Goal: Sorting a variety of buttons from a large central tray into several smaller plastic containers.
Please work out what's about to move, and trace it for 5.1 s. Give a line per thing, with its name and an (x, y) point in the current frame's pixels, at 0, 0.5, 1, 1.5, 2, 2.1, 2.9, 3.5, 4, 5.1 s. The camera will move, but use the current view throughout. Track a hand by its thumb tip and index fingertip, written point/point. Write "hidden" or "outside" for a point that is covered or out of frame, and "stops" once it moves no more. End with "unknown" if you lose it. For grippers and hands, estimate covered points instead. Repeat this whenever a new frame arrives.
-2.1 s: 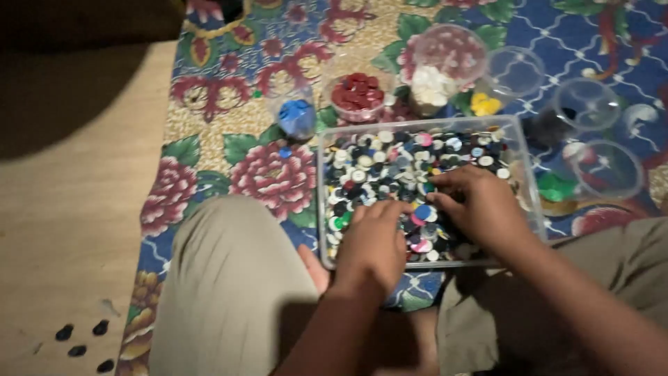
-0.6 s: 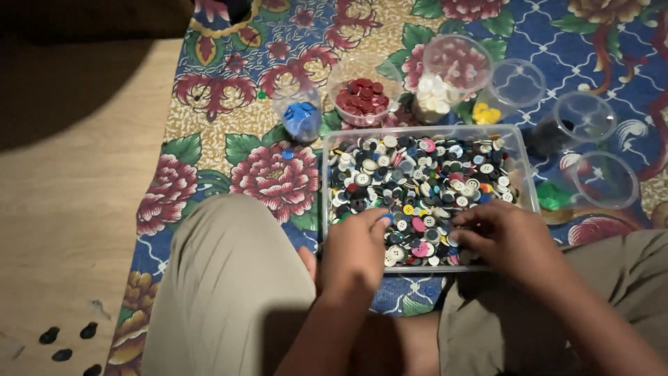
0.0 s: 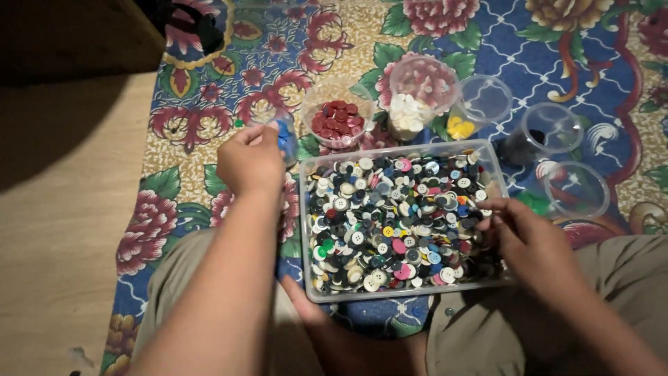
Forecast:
green button: (328, 245) (328, 245) (328, 245) (328, 245) (327, 247) (327, 247) (325, 248) (352, 249) (374, 249) hidden
left hand: (270, 129)/(271, 134) (385, 235)/(387, 219) (386, 265)/(396, 249) (374, 276)/(382, 238) (360, 275)/(365, 252) (356, 268)/(360, 256) (315, 256)/(322, 247) (318, 263)/(328, 256) (365, 254)/(368, 244) (468, 233)/(474, 225)
right hand: (498, 224)/(484, 207) (457, 246)/(452, 242) (485, 240)/(472, 219) (440, 268)/(426, 248) (414, 274)/(403, 256) (416, 273)/(404, 256) (422, 253)/(420, 241) (398, 272)/(393, 254) (428, 245)/(425, 229) (474, 261)/(471, 240)

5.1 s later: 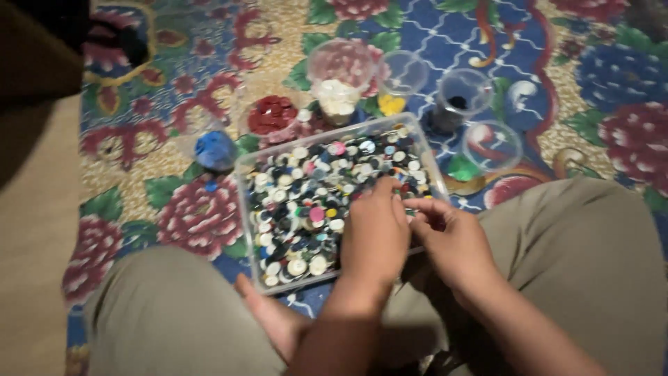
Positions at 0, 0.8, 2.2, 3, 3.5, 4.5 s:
left hand: (394, 199)/(401, 192) (489, 137)/(489, 132) (343, 255)/(358, 248) (365, 220)/(363, 207) (391, 237)/(390, 224) (380, 209)/(385, 205)
right hand: (408, 226)/(404, 207) (485, 191)/(479, 162) (433, 219)/(435, 216) (421, 198)/(420, 186) (433, 196)/(417, 196) (408, 196)/(398, 186)

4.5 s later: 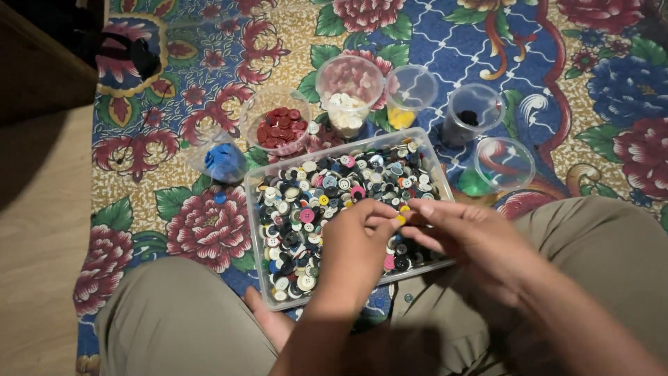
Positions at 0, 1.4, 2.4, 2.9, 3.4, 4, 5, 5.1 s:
left hand: (391, 223)/(395, 219) (390, 234)/(396, 231) (401, 219)/(409, 215) (426, 215)/(439, 204) (389, 226)/(394, 221) (389, 232)/(395, 224) (377, 229)/(367, 210) (371, 238)/(363, 219)
right hand: (420, 212)/(409, 200) (436, 240)/(443, 236) (438, 213)/(427, 203) (442, 216)/(425, 209) (436, 249)/(431, 240) (431, 238)/(432, 228) (456, 102)/(440, 102) (446, 130)/(437, 130)

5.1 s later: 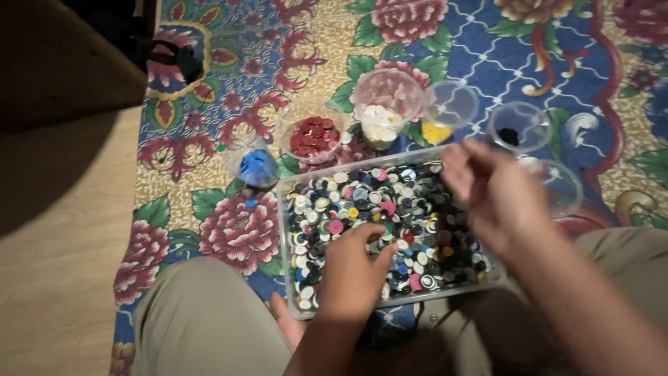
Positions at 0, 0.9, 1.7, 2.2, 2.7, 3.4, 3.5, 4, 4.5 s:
large pink button: (335, 227) (335, 227) (335, 227) (335, 227) (335, 227) (335, 227) (335, 227) (335, 227) (333, 242)
small green button: hidden hidden hidden hidden hidden (389, 241) (394, 242) (406, 256) (401, 264)
left hand: (390, 250)/(382, 230) (341, 261)/(344, 237) (379, 238)/(367, 227) (348, 241)/(352, 236) (344, 267)/(348, 259) (350, 263)/(345, 262) (354, 266)/(347, 264) (324, 247)/(314, 228) (329, 253)/(325, 254)
right hand: (475, 147)/(464, 146) (412, 276)/(387, 244) (418, 278)/(396, 257) (414, 264)/(391, 242) (380, 262)/(378, 254) (393, 236)/(389, 229) (397, 238)/(394, 224) (411, 255)/(404, 235) (407, 260)/(396, 246)

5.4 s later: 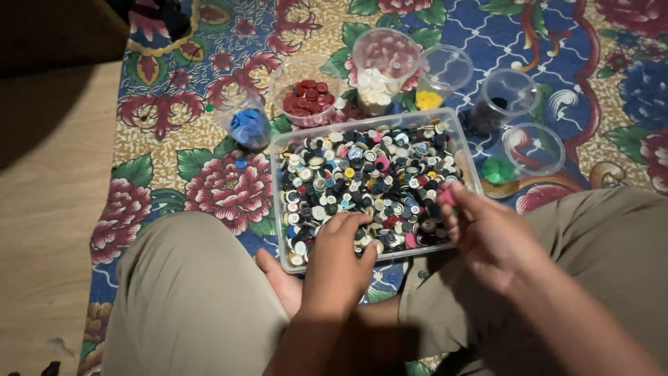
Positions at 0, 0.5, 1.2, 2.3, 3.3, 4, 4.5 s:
large pink button: (447, 196) (458, 193) (441, 214) hidden hidden hidden hidden
small red button: hidden hidden hidden hidden hidden (396, 209) (322, 96)
left hand: (373, 248)/(369, 221) (374, 249)/(373, 224) (375, 251)/(371, 229) (386, 219)/(386, 207) (388, 214)/(388, 203) (355, 210)/(357, 209) (305, 92)/(305, 96)
right hand: (461, 184)/(446, 190) (477, 190)/(460, 181) (540, 158)/(538, 132) (425, 223)/(425, 213) (436, 206)/(436, 197) (405, 208)/(388, 198) (334, 86)/(332, 81)

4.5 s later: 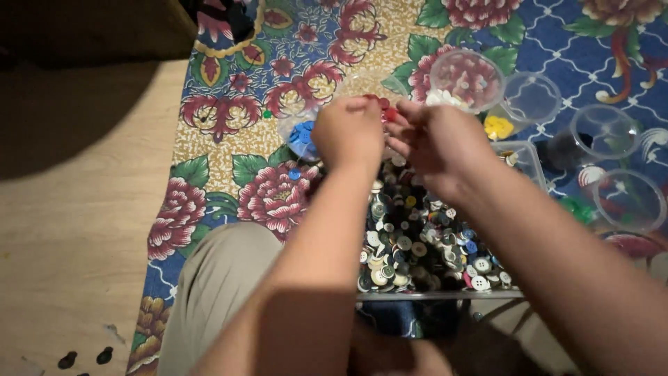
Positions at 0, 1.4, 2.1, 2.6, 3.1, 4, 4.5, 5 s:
small red button: (388, 115) (373, 114) stops
bright red button: hidden hidden hidden hidden hidden (449, 198) (442, 194) (477, 230)
left hand: (371, 110)/(370, 114) (462, 269)/(463, 233) (393, 255)/(405, 229) (419, 258)/(390, 232) (434, 233)/(405, 215) (413, 241)/(415, 224) (387, 260)/(390, 230) (412, 277)/(421, 268)
right hand: (408, 110)/(402, 101) (468, 261)/(452, 242) (535, 247)/(484, 219) (437, 255)/(443, 240) (450, 224)/(446, 224) (526, 229)/(502, 230) (448, 206)/(447, 193) (483, 239)/(481, 233)

